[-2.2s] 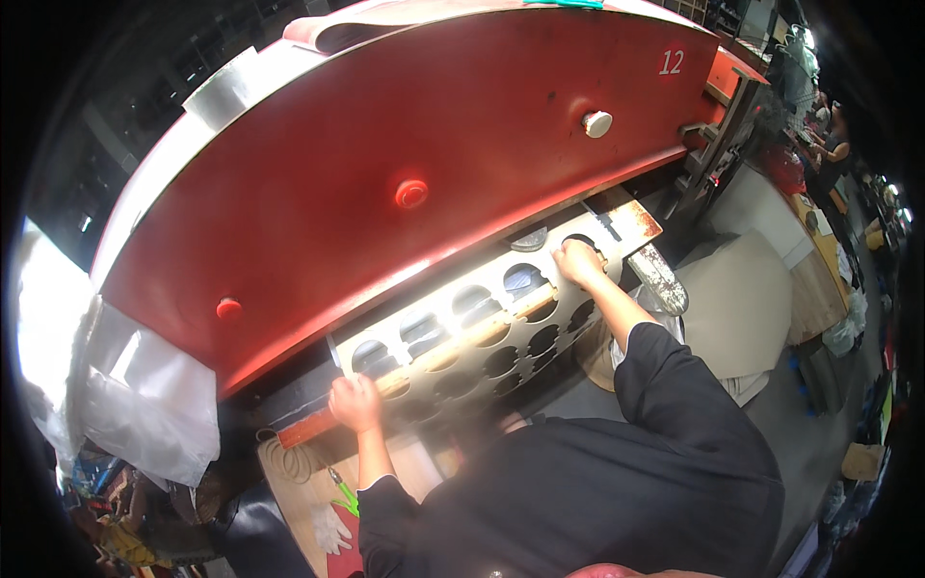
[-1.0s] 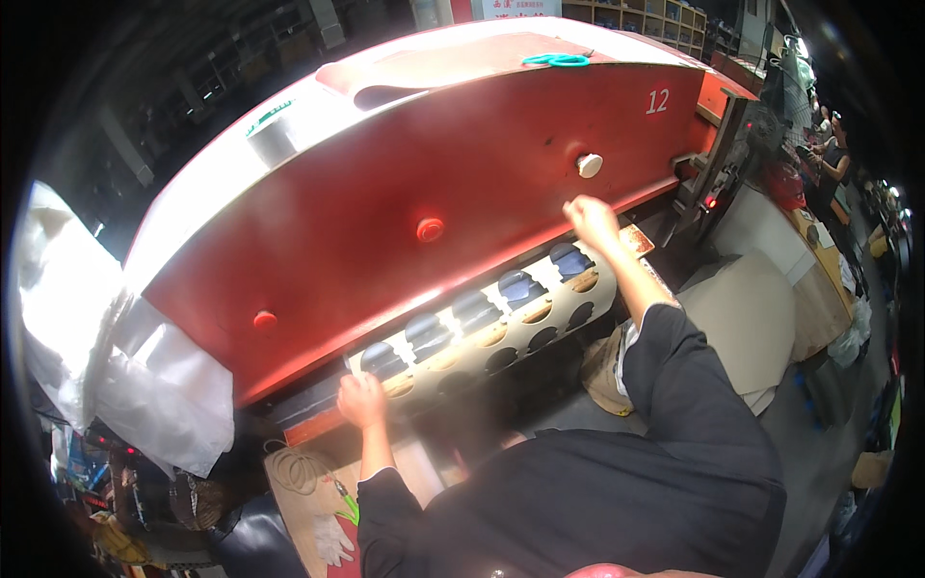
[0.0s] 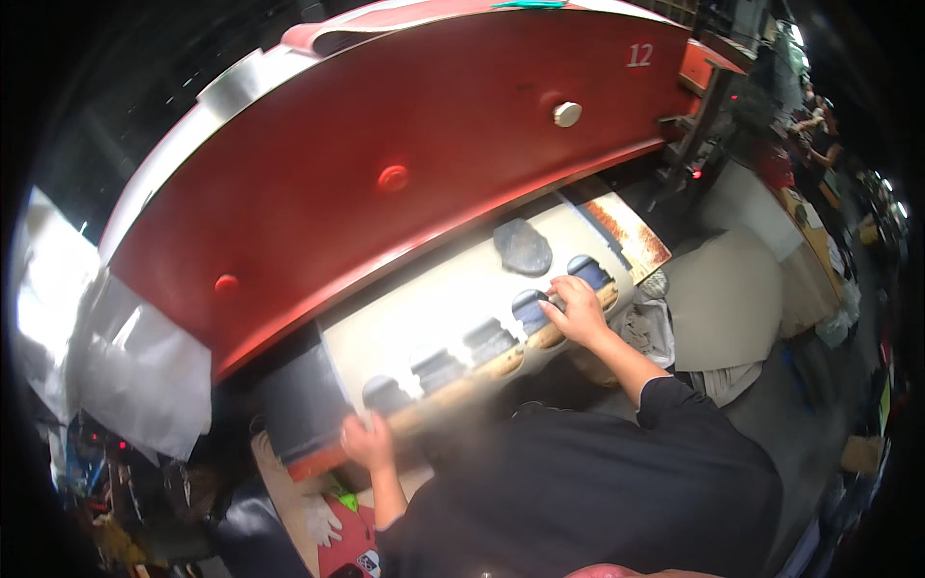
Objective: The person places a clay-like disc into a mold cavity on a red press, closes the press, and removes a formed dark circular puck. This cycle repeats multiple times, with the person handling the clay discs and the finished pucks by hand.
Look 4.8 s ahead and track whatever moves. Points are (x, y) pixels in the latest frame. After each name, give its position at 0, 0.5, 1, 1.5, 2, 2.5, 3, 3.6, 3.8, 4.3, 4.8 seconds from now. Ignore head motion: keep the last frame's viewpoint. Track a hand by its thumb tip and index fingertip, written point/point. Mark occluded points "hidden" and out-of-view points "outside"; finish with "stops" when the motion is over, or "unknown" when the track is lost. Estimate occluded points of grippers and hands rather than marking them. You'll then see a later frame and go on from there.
dark oval cutting die: (522, 247) (533, 284) (529, 282) (564, 262) (569, 263) (578, 259) (564, 210) stops
beige sheet with cut-out holes: (462, 311) (477, 315) (470, 328) (469, 328) (464, 330) (467, 325) (460, 316) (453, 292) (449, 287) (450, 283) (466, 306)
sliding cutting board with wooden edge: (448, 325) (468, 321) (473, 335) (481, 330) (479, 326) (481, 323) (464, 319) (438, 305) (435, 300) (436, 300) (461, 320)
left hand: (374, 413)/(362, 423) (386, 458)/(374, 469) (379, 462)/(369, 472) (374, 469)/(364, 477) (371, 473)/(362, 480) (388, 469)/(365, 473) (365, 433)/(341, 436) (345, 366)/(324, 373) (340, 363)/(321, 369) (338, 367)/(318, 372) (354, 414)/(338, 416)
right hand: (542, 307)/(550, 293) (518, 312)/(527, 275) (528, 307)/(527, 266) (566, 283)/(565, 247) (572, 290)/(563, 254) (582, 273)/(582, 241) (581, 169)/(583, 164) (522, 120)/(524, 124) (523, 130)/(527, 133) (540, 273)/(540, 249) (554, 253)/(559, 237)

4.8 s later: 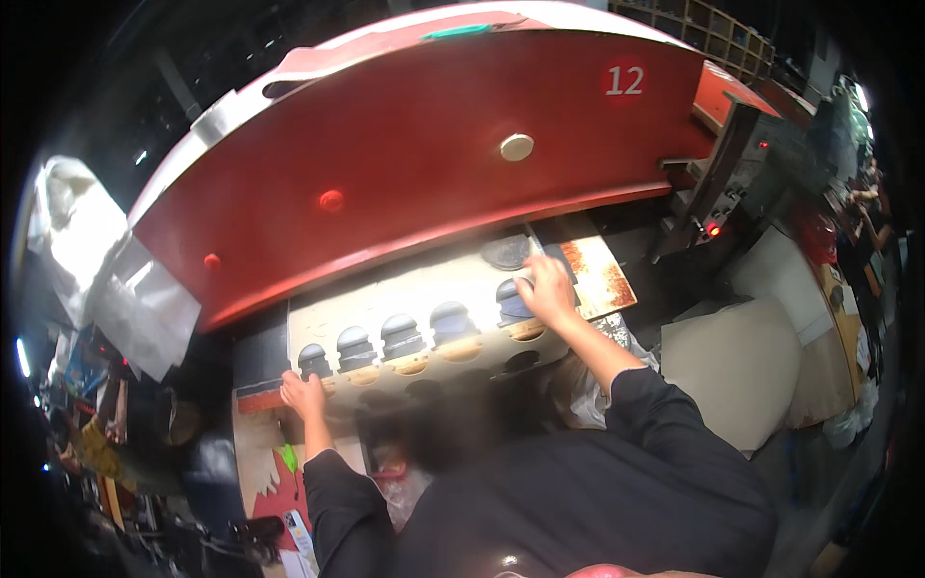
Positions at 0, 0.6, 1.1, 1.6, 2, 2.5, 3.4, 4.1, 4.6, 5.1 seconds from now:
dark oval cutting die: (507, 251) (572, 283) (609, 321) stops
beige sheet with cut-out holes: (419, 311) (432, 344) (433, 363) (434, 371) (438, 369) (448, 371) (435, 371) (424, 369) (412, 371) (408, 376)
sliding cutting board with wooden edge: (416, 321) (431, 350) (420, 358) stops
stack of beige cut-out pieces: hidden (536, 330) (536, 330) (536, 330) (536, 330) (536, 348) (489, 346) (492, 298) (431, 375) (434, 271)
left hand: (309, 378)/(295, 376) (321, 449)/(306, 448) (327, 460)/(311, 461) (512, 448)/(513, 430) (555, 401)/(554, 401) (555, 396)/(543, 406) (481, 416)/(475, 401) (441, 424)/(427, 417) (428, 426)/(416, 407) (405, 430)/(386, 421)
right hand: (515, 283)/(525, 266) (562, 304)/(574, 271) (589, 378)/(607, 362) (575, 403)/(587, 393) (581, 370)/(591, 357) (550, 376)/(536, 331) (506, 355)/(489, 336) (506, 287)/(500, 283) (453, 390)/(424, 375) (443, 272)/(439, 260)

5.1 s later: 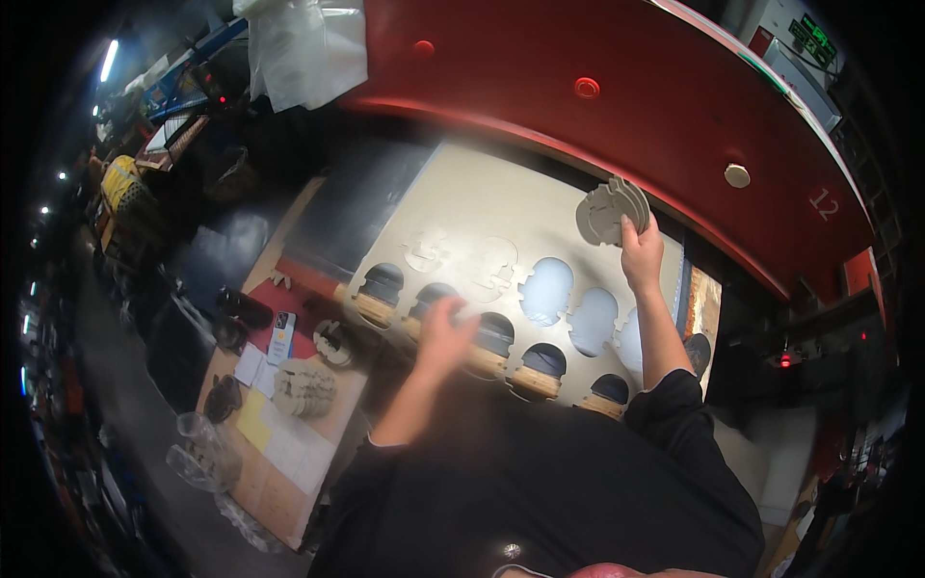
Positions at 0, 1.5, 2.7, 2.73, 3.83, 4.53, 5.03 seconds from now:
beige sheet with cut-out holes: (517, 277) (510, 254) (528, 267) stops
stack of beige cut-out pieces: (611, 212) (442, 241) (560, 236) (562, 245) (554, 285) (556, 288) (565, 286)
left hand: (476, 321)/(464, 302) (420, 288)/(410, 278) (428, 274)/(415, 264) (451, 277)/(437, 260) (531, 275)/(529, 270) (540, 260)/(538, 250) (565, 292)/(559, 270)
right hand: (621, 218)/(623, 208) (459, 229)/(457, 216) (562, 222)/(572, 222) (566, 233)/(576, 231) (549, 296)/(580, 255) (570, 292)/(570, 276) (583, 294)/(596, 266)

